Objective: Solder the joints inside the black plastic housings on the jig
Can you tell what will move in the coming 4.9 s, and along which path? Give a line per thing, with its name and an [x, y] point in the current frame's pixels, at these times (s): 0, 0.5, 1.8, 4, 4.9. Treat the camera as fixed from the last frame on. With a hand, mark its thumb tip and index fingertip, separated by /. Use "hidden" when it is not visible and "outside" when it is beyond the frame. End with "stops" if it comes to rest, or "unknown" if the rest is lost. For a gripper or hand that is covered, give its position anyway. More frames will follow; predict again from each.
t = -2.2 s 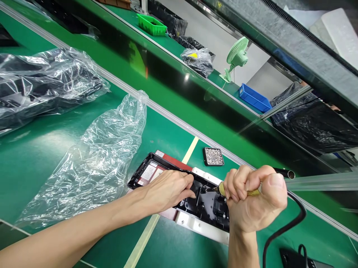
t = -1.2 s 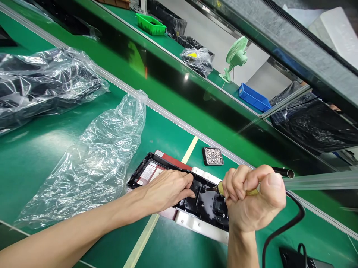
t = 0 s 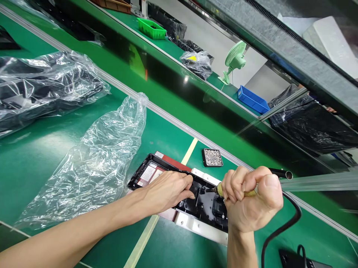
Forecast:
yellow-handled soldering iron: [244, 192] [246, 193] [243, 196] hidden [337, 202]
black plastic housing: [187, 194] [188, 194] [188, 194] [193, 195] [204, 199]
left hand: [193, 194]/[183, 191] [193, 194]/[183, 191] [193, 194]/[182, 192] [194, 192]/[182, 193] [125, 149]/[116, 143]
right hand: [264, 170]/[250, 193] [261, 171]/[251, 193] [271, 179]/[257, 201] unknown

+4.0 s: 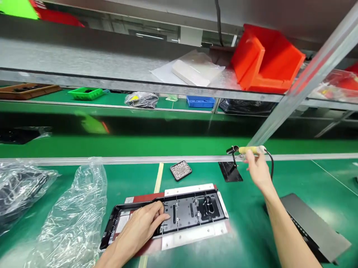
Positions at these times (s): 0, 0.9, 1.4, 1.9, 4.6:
black plastic housing: [168, 216] [170, 214] [172, 218] [172, 219] [193, 133]
clear plastic bag: [76, 220] [76, 220] [76, 225] [73, 234] [199, 145]
black plastic housing: [20, 194] [20, 194] [20, 194] [20, 194] outside
clear plastic bag: [23, 190] [23, 190] [23, 190] [23, 190] outside
left hand: [167, 212]/[160, 220] [82, 219]/[73, 219] [98, 227]/[78, 213] [94, 226]/[83, 213] outside

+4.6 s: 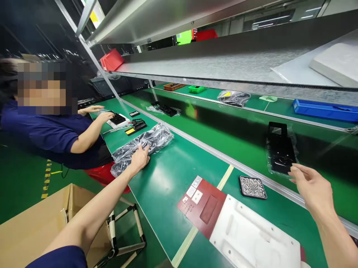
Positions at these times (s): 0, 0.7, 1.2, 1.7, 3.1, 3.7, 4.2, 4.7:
black plastic housing: [143, 151] outside outside outside hidden hidden [154, 171] [217, 207]
clear plastic bag: [145, 148] [224, 244] outside outside [189, 211] [203, 175] [163, 164] [163, 164]
left hand: [149, 156]/[148, 146] outside/[192, 256] outside outside unknown
right hand: [293, 168]/[292, 166] [215, 267]/[209, 234] unknown

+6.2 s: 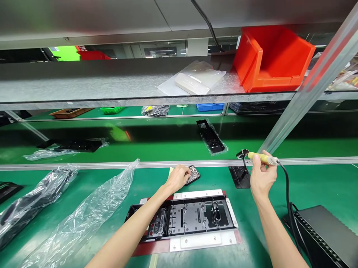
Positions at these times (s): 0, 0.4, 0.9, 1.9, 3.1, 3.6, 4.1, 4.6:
yellow-handled soldering iron: [259, 157] [266, 159] [303, 170] [286, 220] [213, 209] [212, 207] [215, 208] [215, 211]
black plastic housing: [179, 217] [179, 217] [179, 217] [176, 218] [171, 220] [169, 218] [173, 216] [173, 216]
left hand: [188, 174]/[190, 176] [194, 173]/[189, 177] [188, 172]/[188, 176] [203, 223]/[208, 218] [177, 222]/[181, 215] [179, 194]/[182, 191] [191, 174]/[189, 177] [192, 171]/[189, 176]
right hand: [256, 156]/[264, 152] [271, 155]/[269, 153] [310, 170]/[324, 169] [311, 217]/[308, 205] [214, 190]/[211, 205] [212, 190]/[212, 205] [213, 195]/[212, 209] [214, 194]/[214, 209]

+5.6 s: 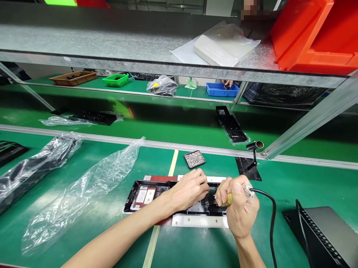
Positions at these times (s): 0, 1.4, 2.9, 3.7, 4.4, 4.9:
yellow-handled soldering iron: [229, 198] [230, 200] [231, 202] [231, 200] [233, 203] [233, 204]
left hand: [209, 191]/[205, 194] [195, 158]/[194, 161] [190, 205]/[192, 207] [181, 205]/[191, 202] [194, 157]/[192, 162] [188, 162]/[190, 165]
right hand: [234, 182]/[231, 194] [233, 186]/[229, 199] [232, 186]/[231, 199] [232, 188]/[231, 200] [235, 190]/[231, 202] [238, 188]/[233, 202]

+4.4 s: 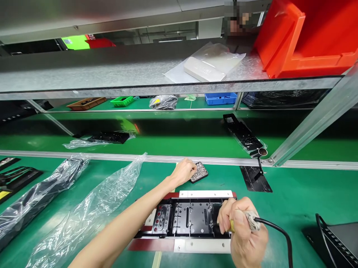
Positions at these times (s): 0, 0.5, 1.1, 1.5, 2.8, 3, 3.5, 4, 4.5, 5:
yellow-handled soldering iron: [234, 224] [234, 226] [233, 225] [234, 225] [234, 226] [233, 226] [229, 219] [221, 222] [213, 221] [209, 223]
black plastic housing: [183, 218] [183, 218] [180, 219] [182, 219] [182, 218] [182, 219] [177, 219] [173, 220] stops
left hand: [195, 170]/[194, 175] [189, 176]/[191, 179] [187, 207]/[190, 209] [188, 207]/[192, 211] [182, 214]/[192, 209] [179, 211]/[189, 204] [179, 206]/[185, 200] stops
right hand: [236, 208]/[233, 224] [238, 207]/[234, 223] [236, 207]/[234, 223] [236, 208]/[234, 223] [235, 208]/[234, 223] [236, 208]/[234, 223] [233, 200]/[232, 206] [234, 209]/[221, 213] [222, 196]/[216, 206] [217, 194]/[216, 222]

